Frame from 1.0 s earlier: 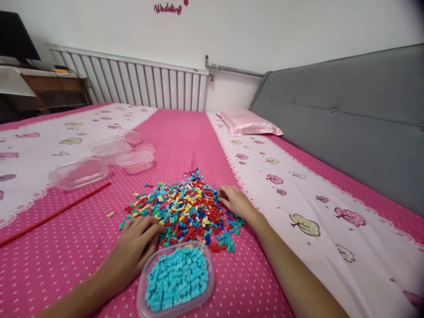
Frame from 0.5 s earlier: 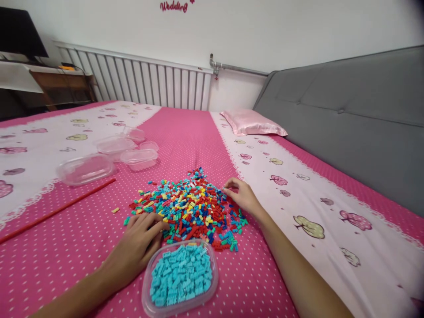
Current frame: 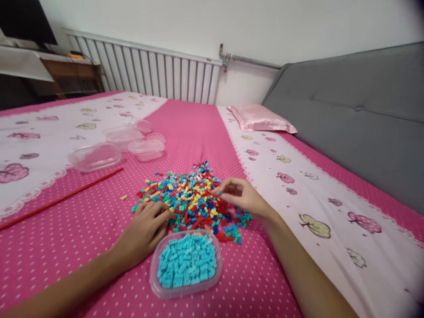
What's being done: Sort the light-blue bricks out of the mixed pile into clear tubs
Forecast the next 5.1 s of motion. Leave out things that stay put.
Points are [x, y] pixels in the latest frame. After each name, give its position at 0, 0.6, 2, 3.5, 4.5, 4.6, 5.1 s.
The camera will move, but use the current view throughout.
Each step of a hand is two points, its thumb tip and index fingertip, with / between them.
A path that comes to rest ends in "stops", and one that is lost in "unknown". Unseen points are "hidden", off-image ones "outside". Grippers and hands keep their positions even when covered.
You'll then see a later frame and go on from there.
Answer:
right hand: [218, 199]/[218, 197] [215, 272]/[213, 294] [238, 178]/[233, 179] [202, 233]/[208, 229] [196, 252]/[198, 250] [196, 251]/[201, 252] [228, 189]/[223, 187]

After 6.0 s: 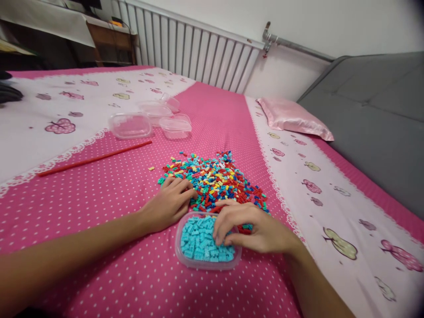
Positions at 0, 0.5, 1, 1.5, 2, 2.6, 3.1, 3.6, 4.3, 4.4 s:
left hand: [191, 200]/[196, 200] [191, 200]/[196, 200] [191, 200]/[196, 200] [190, 198]/[193, 201] [189, 198]/[192, 197] [191, 197]/[194, 191] stops
right hand: [221, 245]/[219, 249] [197, 245]/[187, 235] [201, 248]/[197, 239] [231, 188]/[225, 178] [226, 192]/[223, 183] [226, 189]/[223, 182] [226, 204]/[217, 201] [227, 193]/[219, 187] [223, 176]/[220, 169] [225, 177]/[220, 169]

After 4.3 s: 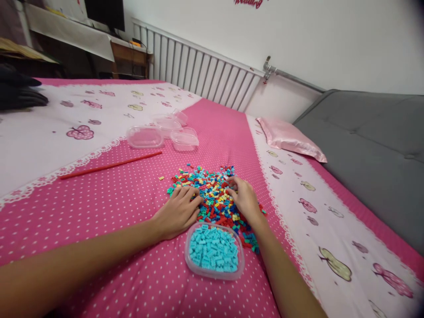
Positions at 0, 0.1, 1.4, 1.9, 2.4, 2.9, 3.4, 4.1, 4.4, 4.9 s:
right hand: [227, 189]/[225, 183] [228, 191]/[224, 182] [230, 252]/[228, 247] [231, 244]/[225, 237] [233, 218]/[231, 222] [234, 198]/[227, 194] [233, 198]/[229, 197] [229, 193]/[226, 193] [229, 193]/[224, 192] [239, 190]/[236, 188]

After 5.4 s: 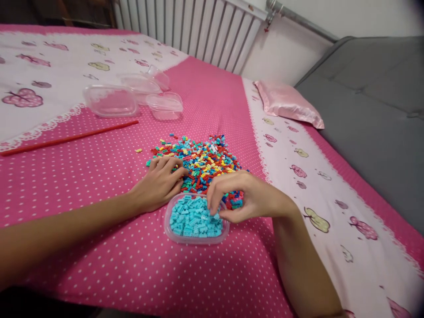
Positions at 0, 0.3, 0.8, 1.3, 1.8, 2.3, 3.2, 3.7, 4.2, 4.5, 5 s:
right hand: [219, 214]/[214, 218] [216, 215]/[213, 213] [222, 220]/[213, 219] [225, 219]/[209, 214] [237, 166]/[233, 164] [248, 171]/[237, 167] [228, 165]/[222, 163] [229, 164]/[227, 164] [226, 166]/[218, 163] [225, 166]/[219, 166] [232, 162]/[228, 164]

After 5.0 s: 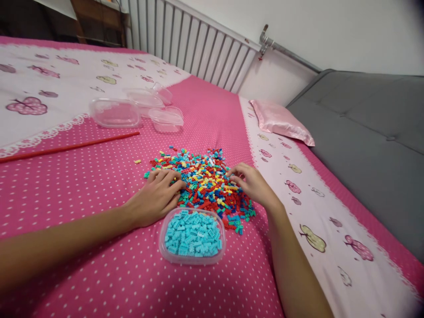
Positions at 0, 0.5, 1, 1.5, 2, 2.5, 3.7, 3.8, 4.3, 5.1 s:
light-blue brick: hidden [223, 184] [202, 220] hidden hidden hidden hidden hidden hidden hidden
right hand: [230, 177]/[226, 178] [225, 184]/[222, 184] [204, 220]/[200, 221] [217, 224]/[210, 228] [184, 236]/[183, 228] [249, 183]/[242, 184] [232, 192]/[227, 191] [242, 176]/[236, 175] [236, 181]/[232, 177] [220, 219]/[215, 219]

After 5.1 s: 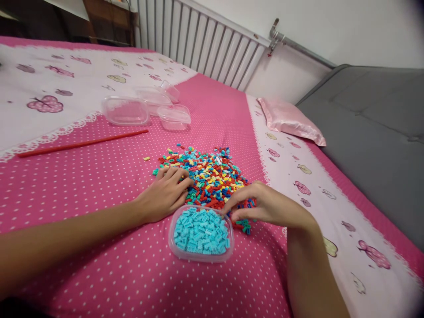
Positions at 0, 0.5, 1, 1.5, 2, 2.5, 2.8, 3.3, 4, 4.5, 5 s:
clear tub of light-blue bricks: [201, 233] [201, 233] [201, 233] [201, 233] [207, 230] [212, 232] [202, 234] stops
left hand: [189, 191]/[192, 188] [190, 191]/[191, 187] [190, 191]/[191, 188] [190, 192]/[191, 188] [189, 192]/[191, 188] [189, 192]/[191, 188] [189, 193]/[191, 189] [189, 193]/[191, 189] [160, 153]/[163, 150] [170, 166]/[181, 157] [169, 165]/[178, 158]
right hand: [229, 217]/[223, 216] [238, 175]/[239, 172] [227, 197]/[228, 196] [212, 238]/[202, 198] [216, 264]/[198, 202] [224, 267]/[199, 205] [213, 275]/[185, 208] [216, 285]/[189, 216] [220, 241]/[198, 208] [250, 164]/[249, 157] [234, 169]/[234, 163]

